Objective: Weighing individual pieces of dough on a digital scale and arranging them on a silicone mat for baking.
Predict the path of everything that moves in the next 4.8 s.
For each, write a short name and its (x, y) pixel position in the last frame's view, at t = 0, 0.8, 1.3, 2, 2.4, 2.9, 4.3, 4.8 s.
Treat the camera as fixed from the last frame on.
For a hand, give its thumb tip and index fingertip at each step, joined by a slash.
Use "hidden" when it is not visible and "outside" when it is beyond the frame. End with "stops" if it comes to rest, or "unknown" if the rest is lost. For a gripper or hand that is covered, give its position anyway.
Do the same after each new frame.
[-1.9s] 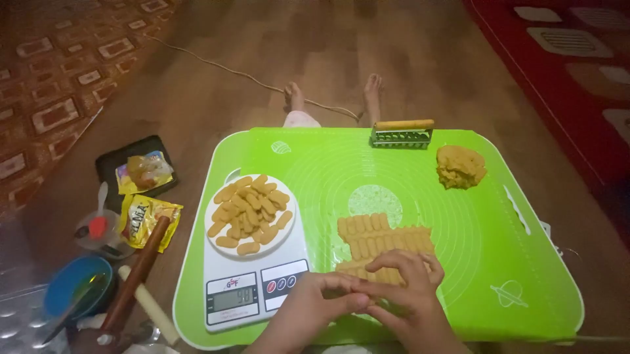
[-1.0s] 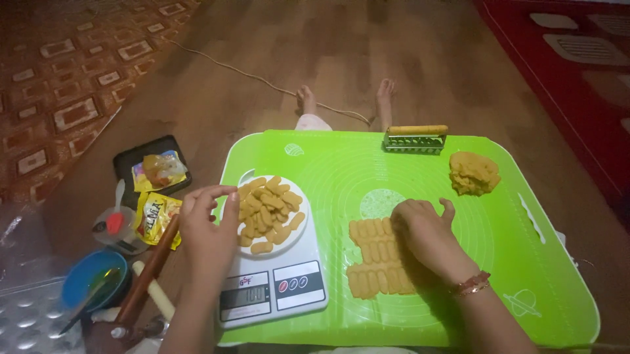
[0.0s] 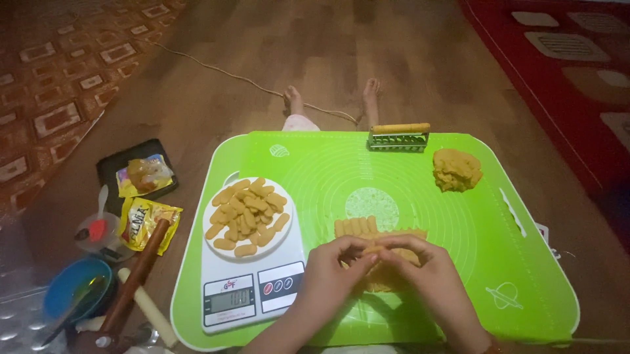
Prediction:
small oblong dough piece: (372, 253) (372, 270) (206, 216) hidden hidden hidden hidden hidden
small oblong dough piece: (372, 225) (372, 225) (372, 225) (367, 223) (364, 243) (351, 276) hidden hidden
small oblong dough piece: (364, 226) (364, 226) (364, 226) (364, 226) (364, 226) (364, 226) (364, 226) (353, 250)
left hand: (375, 262)/(374, 253) (373, 275)/(368, 284) (215, 218)/(192, 199) (181, 218)/(183, 212) (344, 257)/(348, 242) (345, 281)/(348, 279) (295, 261)/(298, 248) (336, 264)/(342, 254)
right hand: (384, 259)/(379, 247) (367, 290)/(367, 264) (377, 221)/(366, 210) (370, 220)/(370, 222) (381, 242)/(372, 231) (349, 291)/(344, 274) (358, 226)/(361, 228) (367, 253)/(358, 245)

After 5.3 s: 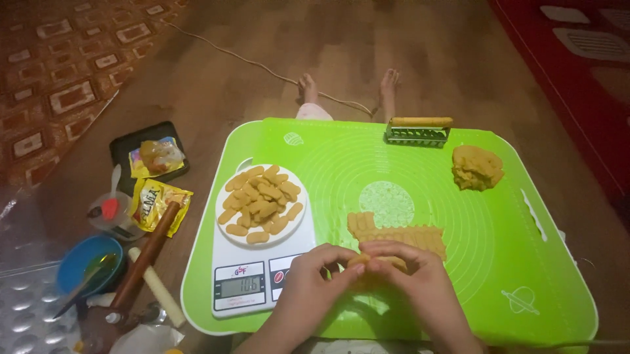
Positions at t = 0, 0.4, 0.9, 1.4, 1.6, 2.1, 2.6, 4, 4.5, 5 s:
small oblong dough piece: (359, 261) (362, 265) (302, 219) hidden hidden hidden hidden hidden hidden hidden
small oblong dough piece: (369, 221) (369, 221) (369, 221) (369, 221) (369, 221) (368, 218) (382, 214) (359, 250) (360, 256) (355, 256)
left hand: (361, 273)/(361, 267) (360, 280)/(361, 278) (306, 224)/(305, 204) (199, 209)/(198, 200) (198, 208)/(198, 199) (210, 210)/(212, 200) (224, 216)/(229, 208) (352, 255)/(352, 251) (353, 261)/(354, 259) (350, 261)/(352, 259)
right hand: (371, 268)/(364, 259) (366, 270)/(351, 251) (383, 253)/(380, 220) (373, 221)/(367, 210) (373, 222)/(371, 219) (371, 224)/(370, 223) (392, 213)/(382, 211) (362, 265)/(359, 241) (361, 271)/(359, 248) (356, 269)/(354, 256)

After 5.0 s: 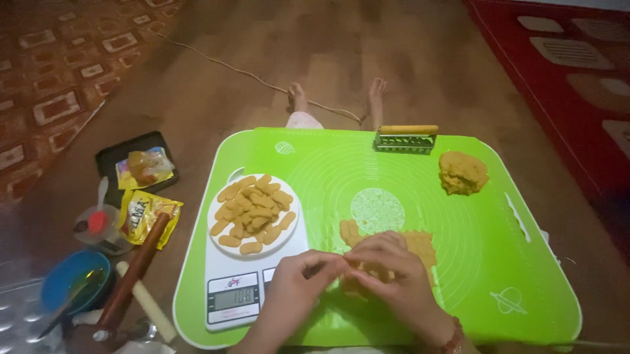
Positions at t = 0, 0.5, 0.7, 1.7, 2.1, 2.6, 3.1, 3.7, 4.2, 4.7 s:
small oblong dough piece: (352, 229) (352, 229) (352, 229) (352, 229) (352, 230) (356, 247) (361, 256) (363, 251) (357, 250) (371, 275)
left hand: (343, 269)/(345, 267) (310, 257)/(322, 255) (303, 254)/(314, 247) (296, 256)/(307, 253) (300, 253)/(312, 247) (349, 260)/(351, 244) (362, 263)/(359, 257) (365, 262)/(365, 256) (354, 252)/(362, 259) (369, 275)/(361, 248)
right hand: (349, 276)/(347, 263) (467, 175)/(459, 179) (453, 182)/(456, 167) (354, 231)/(355, 233) (349, 235)/(353, 234) (367, 254)/(357, 238) (364, 276)/(360, 254) (407, 234)/(410, 220) (467, 163)/(461, 164) (371, 291)/(372, 264)

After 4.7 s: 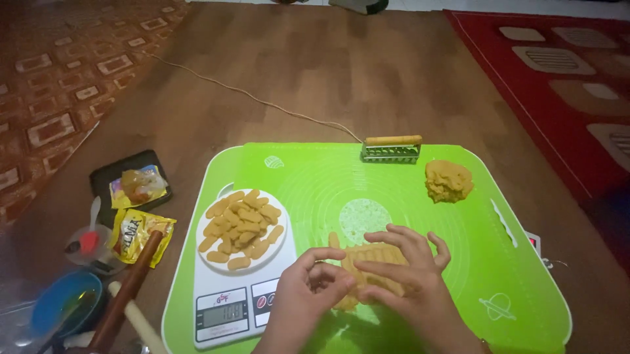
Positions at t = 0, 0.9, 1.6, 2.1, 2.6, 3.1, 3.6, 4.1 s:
small oblong dough piece: (352, 285) (358, 294) (349, 289) (254, 230) (206, 210) hidden hidden hidden
left hand: (352, 285)/(345, 258) (330, 265)/(351, 265) (340, 288)/(342, 278) (259, 236)/(260, 227) (210, 216)/(210, 206) (201, 236)/(207, 226) (195, 248)/(203, 239) (187, 253)/(194, 244)
right hand: (355, 302)/(356, 274) (354, 310)/(355, 293) (341, 309)/(343, 286) (360, 265)/(355, 254) (347, 243)/(339, 233) (329, 247)/(329, 248) (329, 255)/(335, 269) (339, 254)/(333, 262)

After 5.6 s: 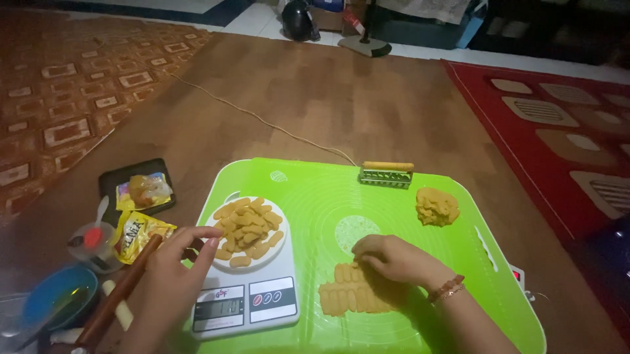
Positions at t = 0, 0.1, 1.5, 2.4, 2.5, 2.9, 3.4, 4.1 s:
thin strip of dough trimmings: (355, 264) (353, 262) (371, 261) (377, 260) (377, 261) (376, 259) (378, 260) (389, 258)
left hand: (213, 247)/(220, 241) (217, 247)/(224, 242) (222, 251)/(230, 243) (227, 253)/(233, 245) (227, 253)/(232, 245) (228, 256)/(234, 248) stops
right hand: (366, 260)/(357, 258) (359, 270)/(354, 262) (379, 254)/(371, 258) (381, 250)/(375, 265) (382, 259)/(378, 261) (379, 259)/(379, 262) (387, 263)/(372, 261) (393, 263)/(388, 263)

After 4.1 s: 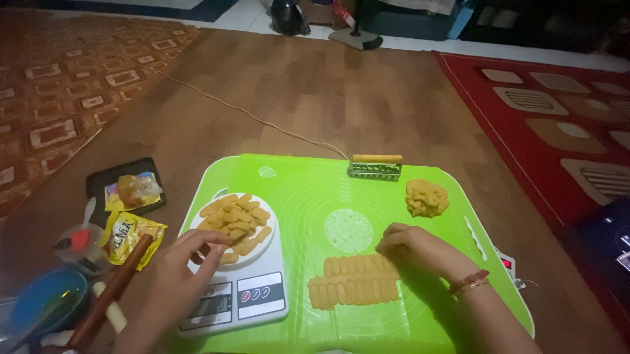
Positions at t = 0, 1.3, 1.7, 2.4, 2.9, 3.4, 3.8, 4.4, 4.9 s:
thin strip of dough trimmings: (382, 252) (393, 254) (396, 265) (395, 274) (388, 268) (387, 266) (438, 185) hidden hidden
left hand: (218, 252)/(226, 247) (221, 254)/(229, 245) (225, 253)/(232, 245) (227, 257)/(235, 247) stops
right hand: (386, 256)/(381, 257) (395, 268)/(391, 254) (399, 278)/(397, 262) (394, 284)/(399, 284) (389, 280)/(390, 263) (384, 277)/(382, 255) (441, 180)/(442, 177) (414, 242)/(417, 242) (383, 277)/(395, 281)

